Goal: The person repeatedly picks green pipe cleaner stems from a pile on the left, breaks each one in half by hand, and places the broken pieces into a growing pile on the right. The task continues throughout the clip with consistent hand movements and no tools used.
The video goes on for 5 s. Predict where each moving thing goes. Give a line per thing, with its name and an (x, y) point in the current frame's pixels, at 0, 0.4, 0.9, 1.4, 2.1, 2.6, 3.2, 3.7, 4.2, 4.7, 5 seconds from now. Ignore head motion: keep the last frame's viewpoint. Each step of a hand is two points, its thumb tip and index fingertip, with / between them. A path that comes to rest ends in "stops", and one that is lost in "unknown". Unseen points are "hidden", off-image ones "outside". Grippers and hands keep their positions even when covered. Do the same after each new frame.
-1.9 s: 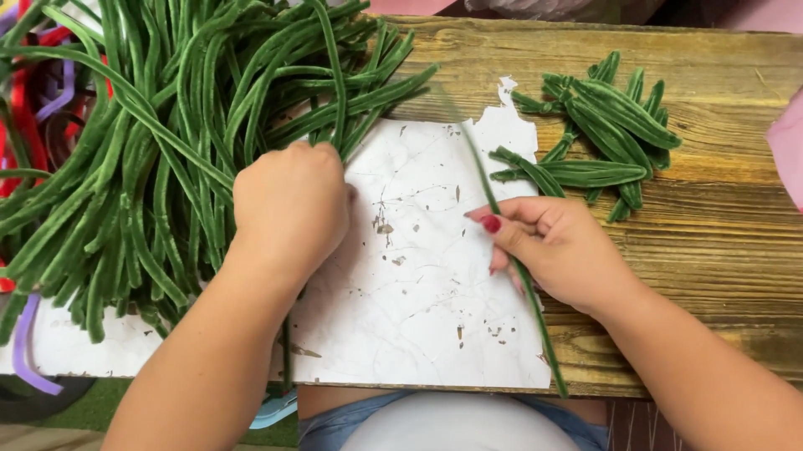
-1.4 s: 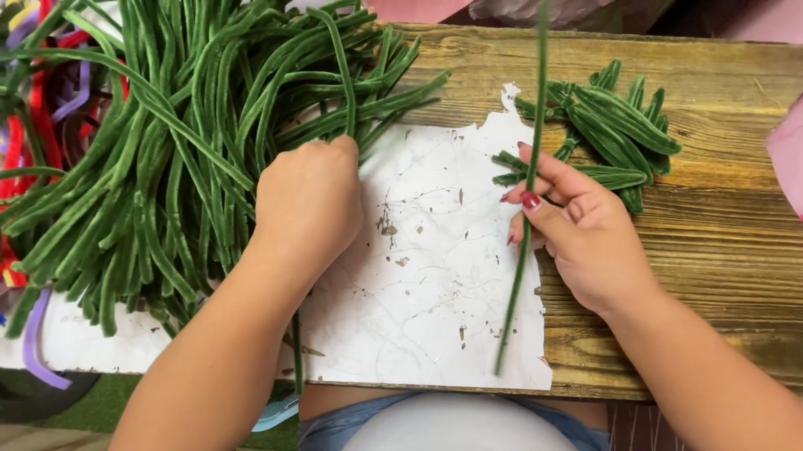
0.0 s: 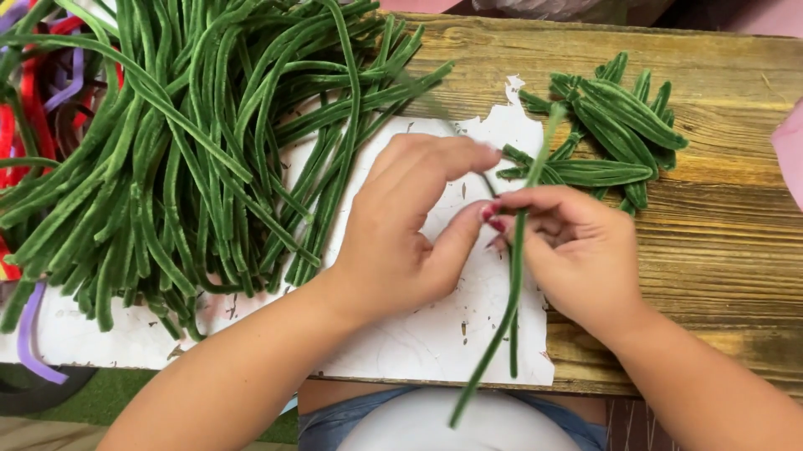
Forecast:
green pipe cleaner: (508, 225) (560, 178) (622, 237) (646, 297) (594, 228) (609, 244) (605, 236) (553, 246) (545, 258) (511, 284) (513, 299)
green pipe cleaner: (517, 269) (592, 172) (613, 217) (593, 219) (532, 187) (524, 220) (525, 228) (465, 194) (466, 203) hidden hidden
left hand: (479, 200)/(490, 164) (492, 252)/(493, 259) (427, 198)/(462, 175) (475, 213)/(482, 214) (433, 177)/(438, 155) (413, 196)/(428, 194) (412, 195)/(428, 197) (385, 153)/(387, 137) (365, 152)/(398, 122) (453, 276)/(514, 279) (486, 289)/(525, 278)
right hand: (501, 224)/(502, 201) (552, 191)/(564, 152) (623, 224)/(621, 209) (700, 288)/(681, 242) (606, 272)/(571, 192) (605, 269)/(591, 244) (602, 264)/(582, 243) (556, 252)/(542, 238) (548, 262)/(537, 274) (526, 291)/(532, 314) (532, 303)/(523, 323)

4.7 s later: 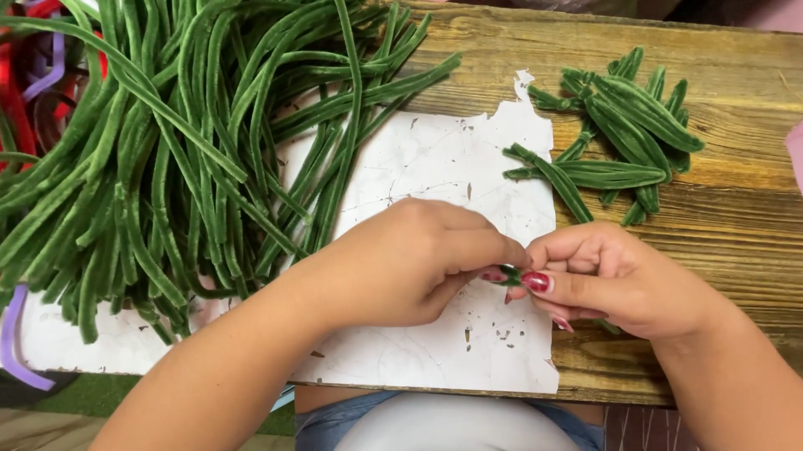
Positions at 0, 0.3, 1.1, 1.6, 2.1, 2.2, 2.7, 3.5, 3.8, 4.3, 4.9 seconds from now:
green pipe cleaner: (517, 276) (519, 291) (512, 243) (531, 259) (514, 224) (497, 230) (531, 216) (536, 293) (519, 283) (521, 271) (508, 264)
left hand: (458, 267)/(521, 270) (493, 281)/(534, 269) (507, 250)/(480, 251) (467, 241)/(534, 243) (509, 234)/(482, 238) (498, 217)/(469, 252) (514, 236)/(531, 203) (501, 248)/(506, 246) (496, 228)/(521, 222) (534, 243)/(526, 267) (538, 237)/(532, 267)
right hand: (531, 283)/(536, 306) (538, 296)/(527, 316) (516, 257)/(514, 279) (549, 264)/(533, 286) (522, 254)/(517, 273) (521, 256)/(512, 253) (539, 231)/(534, 222) (532, 214)/(509, 188) (513, 247)/(506, 216) (535, 221)/(534, 214) (537, 212)/(536, 204)

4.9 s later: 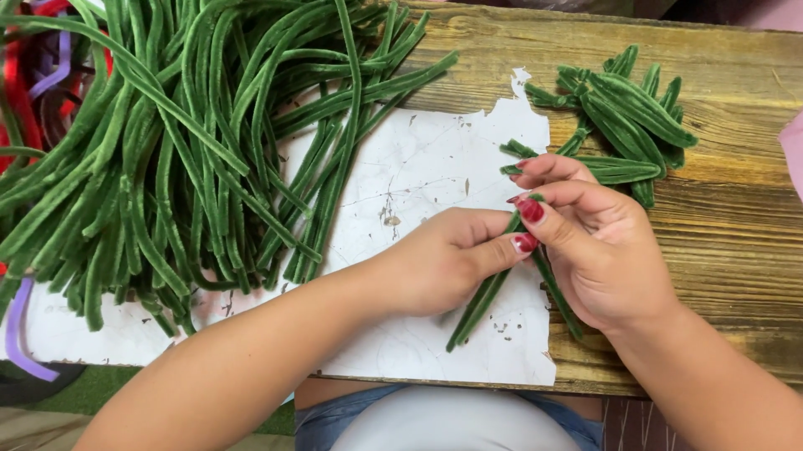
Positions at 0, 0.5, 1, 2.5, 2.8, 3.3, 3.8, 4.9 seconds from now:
green pipe cleaner: (502, 266) (518, 217) (513, 221) (615, 227) (630, 210) (638, 256) (635, 246) (591, 289)
left hand: (532, 238)/(527, 269) (502, 238)/(491, 275) (503, 236)/(497, 276) (481, 234)/(507, 198) (467, 241)/(492, 238) (528, 273)/(513, 270) (537, 245)/(538, 261) (513, 247)/(511, 259)
right hand: (531, 213)/(530, 205) (577, 179)/(559, 158) (581, 174)/(573, 174) (543, 210)/(556, 264) (567, 204)/(580, 263) (563, 208)/(575, 260) (567, 199)/(566, 252) (526, 243)/(548, 267)

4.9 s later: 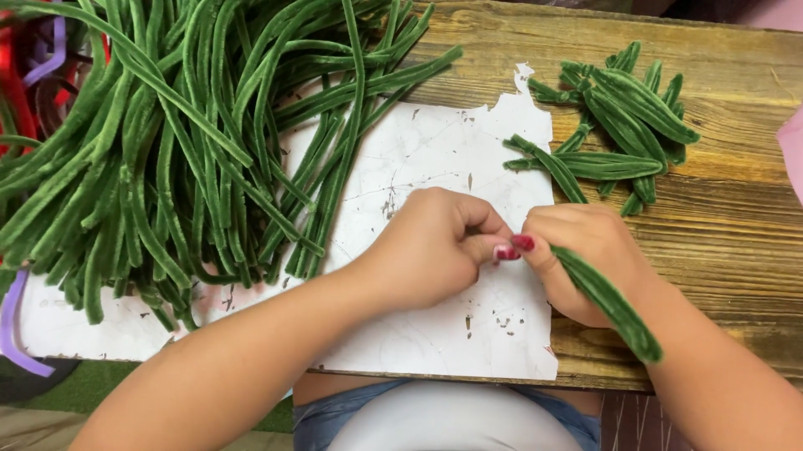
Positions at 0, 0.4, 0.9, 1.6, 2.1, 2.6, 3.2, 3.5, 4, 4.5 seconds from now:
green pipe cleaner: (590, 286) (612, 214) (608, 259) (609, 286) (645, 232) (603, 146) stops
green pipe cleaner: hidden hidden hidden hidden hidden hidden (557, 164) (512, 209) (594, 215) (626, 257)
green pipe cleaner: hidden hidden hidden hidden hidden (380, 112) (474, 148) (496, 191) (603, 206) (552, 242)
left hand: (512, 244)/(510, 256) (476, 253)/(497, 235) (497, 235)/(495, 256) (510, 260)/(493, 270) (513, 257)/(450, 266) (328, 157)/(345, 120) (471, 168)/(469, 149) (485, 205)/(499, 193) (462, 204)/(486, 181) (462, 195)/(459, 201)
right hand: (526, 240)/(547, 264) (527, 201)/(549, 258) (522, 223)/(530, 284) (525, 244)/(544, 280) (558, 221)/(560, 270) (522, 210)/(484, 212) (552, 173)/(540, 179) (519, 212)/(549, 192) (612, 216)/(610, 205) (634, 256)/(623, 247)

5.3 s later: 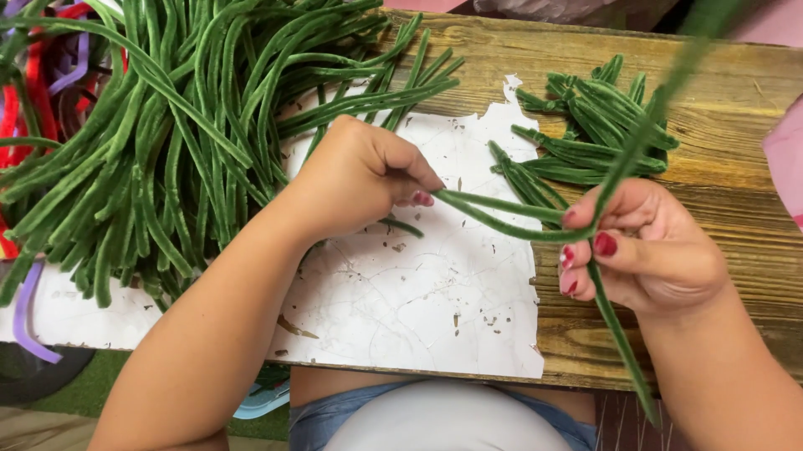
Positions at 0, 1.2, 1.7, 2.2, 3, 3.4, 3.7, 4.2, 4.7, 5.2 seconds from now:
green pipe cleaner: (595, 232) (526, 241) (521, 289) (526, 281) (516, 252) (501, 219) (525, 219) (533, 233) (530, 295) (504, 269)
left hand: (421, 193)/(434, 193) (504, 229)/(525, 203) (446, 278)/(513, 279) (510, 262)/(496, 264) (501, 254)/(487, 245) (507, 215)/(479, 236) (518, 243)/(533, 207) (521, 250)/(542, 225) (505, 255)/(517, 246) (516, 241)/(512, 252)
right hand: (602, 251)/(574, 226) (532, 247)/(516, 268) (536, 289)/(522, 318) (530, 276)/(530, 294) (519, 257)/(516, 276) (515, 235)/(504, 228) (534, 224)/(527, 220) (521, 253)/(523, 253) (558, 214)/(509, 224) (533, 220)/(527, 213)

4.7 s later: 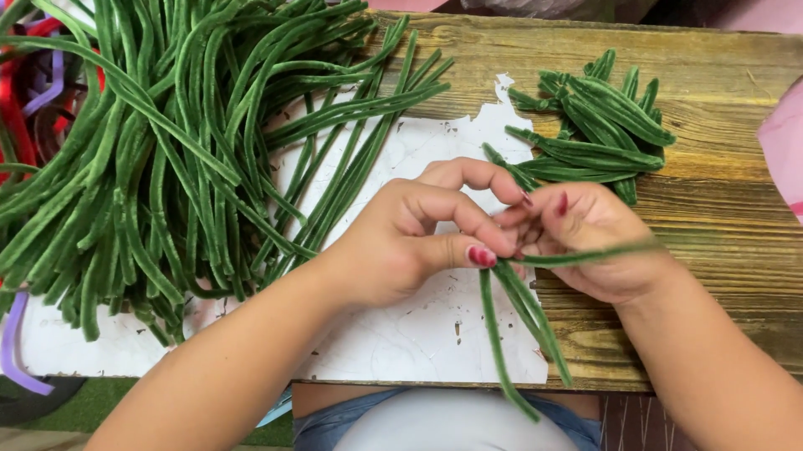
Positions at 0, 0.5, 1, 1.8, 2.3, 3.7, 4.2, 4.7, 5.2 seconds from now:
green pipe cleaner: (521, 294) (495, 268) (506, 275) (537, 236) (524, 238) (534, 243) (558, 232) (581, 230) (596, 205)
left hand: (494, 256)/(505, 246) (505, 240)/(502, 250) (525, 254)/(483, 276) (492, 265)/(479, 295) (485, 237)/(460, 263) (496, 266)/(494, 303) (484, 245)/(480, 265) (487, 229)/(493, 227) (454, 218)/(468, 208)
right hand: (547, 210)/(499, 221) (522, 217)/(516, 210) (522, 220)/(515, 217) (545, 202)/(542, 241) (519, 199)/(547, 247) (532, 206)/(534, 271) (500, 211)/(518, 277) (500, 209)/(513, 272) (533, 190)/(545, 252)

